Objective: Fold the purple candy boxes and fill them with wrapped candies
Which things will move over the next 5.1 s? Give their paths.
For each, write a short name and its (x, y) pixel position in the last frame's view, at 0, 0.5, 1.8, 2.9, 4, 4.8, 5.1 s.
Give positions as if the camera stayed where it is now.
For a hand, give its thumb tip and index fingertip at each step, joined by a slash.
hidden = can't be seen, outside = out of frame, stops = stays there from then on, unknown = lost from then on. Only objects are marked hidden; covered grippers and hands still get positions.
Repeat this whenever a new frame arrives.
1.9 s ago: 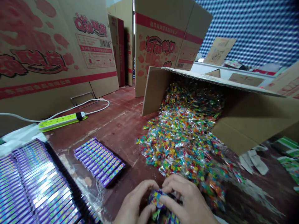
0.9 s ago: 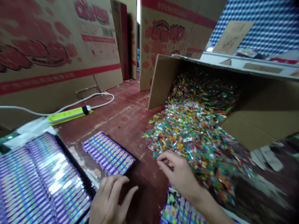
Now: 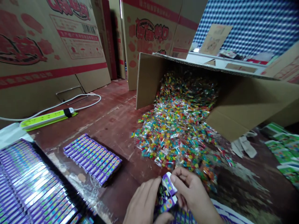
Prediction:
purple candy box: (167, 194) (158, 222) (159, 210) (150, 210) (155, 189) (155, 188) (159, 203)
left hand: (171, 218)/(160, 181) (167, 222)/(173, 214) (160, 210)/(151, 189) (149, 201)/(140, 195) (152, 198)/(155, 188) (154, 195)/(149, 171) (162, 206)/(157, 189)
right hand: (171, 174)/(170, 184) outside (163, 189)/(164, 189) (163, 177)/(160, 170) (168, 162)/(166, 165) (165, 181)/(160, 171) (165, 186)/(163, 191)

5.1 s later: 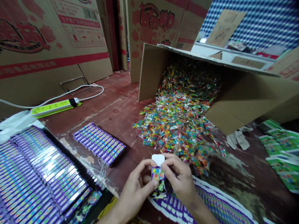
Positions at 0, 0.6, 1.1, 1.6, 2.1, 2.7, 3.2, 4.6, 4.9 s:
purple candy box: (158, 179) (156, 177) (152, 177) (151, 176) (137, 163) (119, 157) stops
purple candy box: hidden hidden hidden hidden hidden (156, 174) (156, 174) (172, 181) (166, 176)
left hand: (160, 180)/(157, 169) (154, 181)/(152, 163) (153, 179)/(152, 160) (152, 178)/(151, 162) (135, 168)/(131, 152) (119, 164)/(114, 158) (132, 172)/(124, 164) (170, 199)/(165, 168) (168, 193)/(162, 167)
right hand: (163, 167)/(162, 170) (156, 163)/(161, 166) (154, 162)/(158, 166) (155, 160)/(157, 166) (140, 177)/(141, 153) (121, 168)/(127, 139) (172, 154)/(169, 154) (169, 159)/(173, 167) (178, 159)/(176, 163)

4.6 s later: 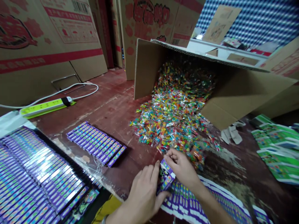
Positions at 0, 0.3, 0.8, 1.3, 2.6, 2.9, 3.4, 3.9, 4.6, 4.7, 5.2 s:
purple candy box: (166, 175) (159, 171) (157, 187) (151, 171) (145, 184) (145, 182) (146, 181) (141, 181) (146, 168) (147, 168) (153, 170)
clear packet of colorful candies: hidden hidden hidden hidden hidden hidden hidden hidden (161, 146) (160, 148) (156, 155)
left hand: (166, 193)/(161, 164) (163, 187)/(158, 163) (155, 211)/(164, 178) (153, 174)/(156, 172) (147, 179)/(148, 168) (146, 175)/(143, 165) (145, 177)/(146, 161) (141, 176)/(141, 167) (143, 173)/(144, 163) (144, 173)/(145, 163) (154, 181)/(153, 169)
right hand: (164, 155)/(168, 163) (173, 155)/(171, 159) (162, 196)/(159, 186) (154, 171)/(158, 157) (151, 167)/(148, 169) (150, 164)/(154, 166) (150, 161)/(155, 168) (153, 157)/(147, 159) (165, 141)/(164, 138) (167, 146)/(166, 142) (162, 155)/(159, 156)

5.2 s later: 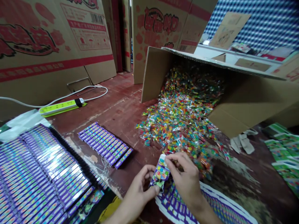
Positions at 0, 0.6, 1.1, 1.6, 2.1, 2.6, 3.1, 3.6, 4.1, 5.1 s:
purple candy box: (161, 174) (159, 175) (159, 183) (159, 181) (151, 175) (134, 163) (126, 160) stops
purple candy box: hidden hidden hidden hidden hidden hidden hidden (167, 179) (170, 175) (159, 175)
left hand: (161, 186)/(159, 173) (158, 179)/(151, 160) (159, 179)/(155, 165) (156, 180)/(154, 165) (149, 174)/(151, 163) (118, 158)/(117, 153) (114, 160)/(114, 156) (159, 198)/(159, 185) (169, 189)/(166, 164) (157, 174)/(151, 157)
right hand: (169, 159)/(166, 161) (164, 171)/(163, 160) (165, 169)/(167, 170) (159, 165)/(163, 170) (152, 183)/(151, 166) (132, 177)/(138, 152) (122, 172)/(132, 142) (177, 164)/(176, 168) (175, 162)/(176, 170) (163, 170)/(164, 158)

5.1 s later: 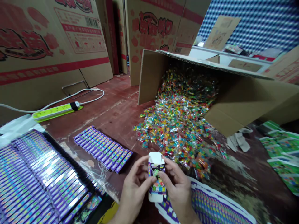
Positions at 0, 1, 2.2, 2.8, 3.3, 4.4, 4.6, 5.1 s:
purple candy box: (157, 177) (157, 187) (156, 192) (158, 181) (162, 174) (163, 176) (162, 178) (156, 178)
left hand: (154, 176)/(149, 159) (156, 183)/(151, 171) (160, 208)/(158, 184) (159, 192)/(156, 182) (162, 177)/(160, 173) (161, 177)/(159, 164) (160, 181)/(159, 162) (156, 175)/(154, 164)
right hand: (161, 172)/(162, 159) (158, 166)/(162, 169) (174, 159)/(168, 155) (177, 151)/(178, 146) (170, 163)/(166, 162) (165, 163)/(167, 165) (164, 163)/(168, 168) (160, 193)/(158, 163)

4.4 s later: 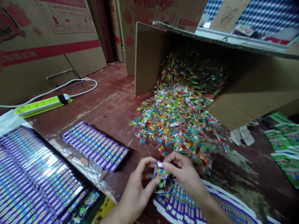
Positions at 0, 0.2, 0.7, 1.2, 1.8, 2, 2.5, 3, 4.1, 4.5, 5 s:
purple candy box: (162, 177) (161, 179) (154, 179) (137, 167) (127, 158) (124, 163) stops
purple candy box: hidden hidden hidden hidden hidden (163, 186) (172, 185) (156, 191) (159, 186) (156, 190) (158, 192)
left hand: (160, 178)/(157, 164) (158, 183)/(158, 162) (154, 177)/(152, 164) (121, 169)/(122, 155) (124, 174)/(126, 167) (153, 198)/(152, 189) (167, 203)/(161, 175) (161, 195)/(165, 175) (156, 184)/(157, 168) (154, 181)/(149, 170) (155, 188)/(155, 168)
right hand: (163, 163)/(166, 165) (163, 164)/(167, 169) (158, 195)/(156, 163) (137, 179)/(141, 153) (128, 173)/(135, 146) (165, 160)/(164, 152) (176, 165)/(178, 171) (166, 191)/(161, 174) (164, 174)/(162, 169) (162, 172)/(163, 171) (158, 170)/(164, 177)

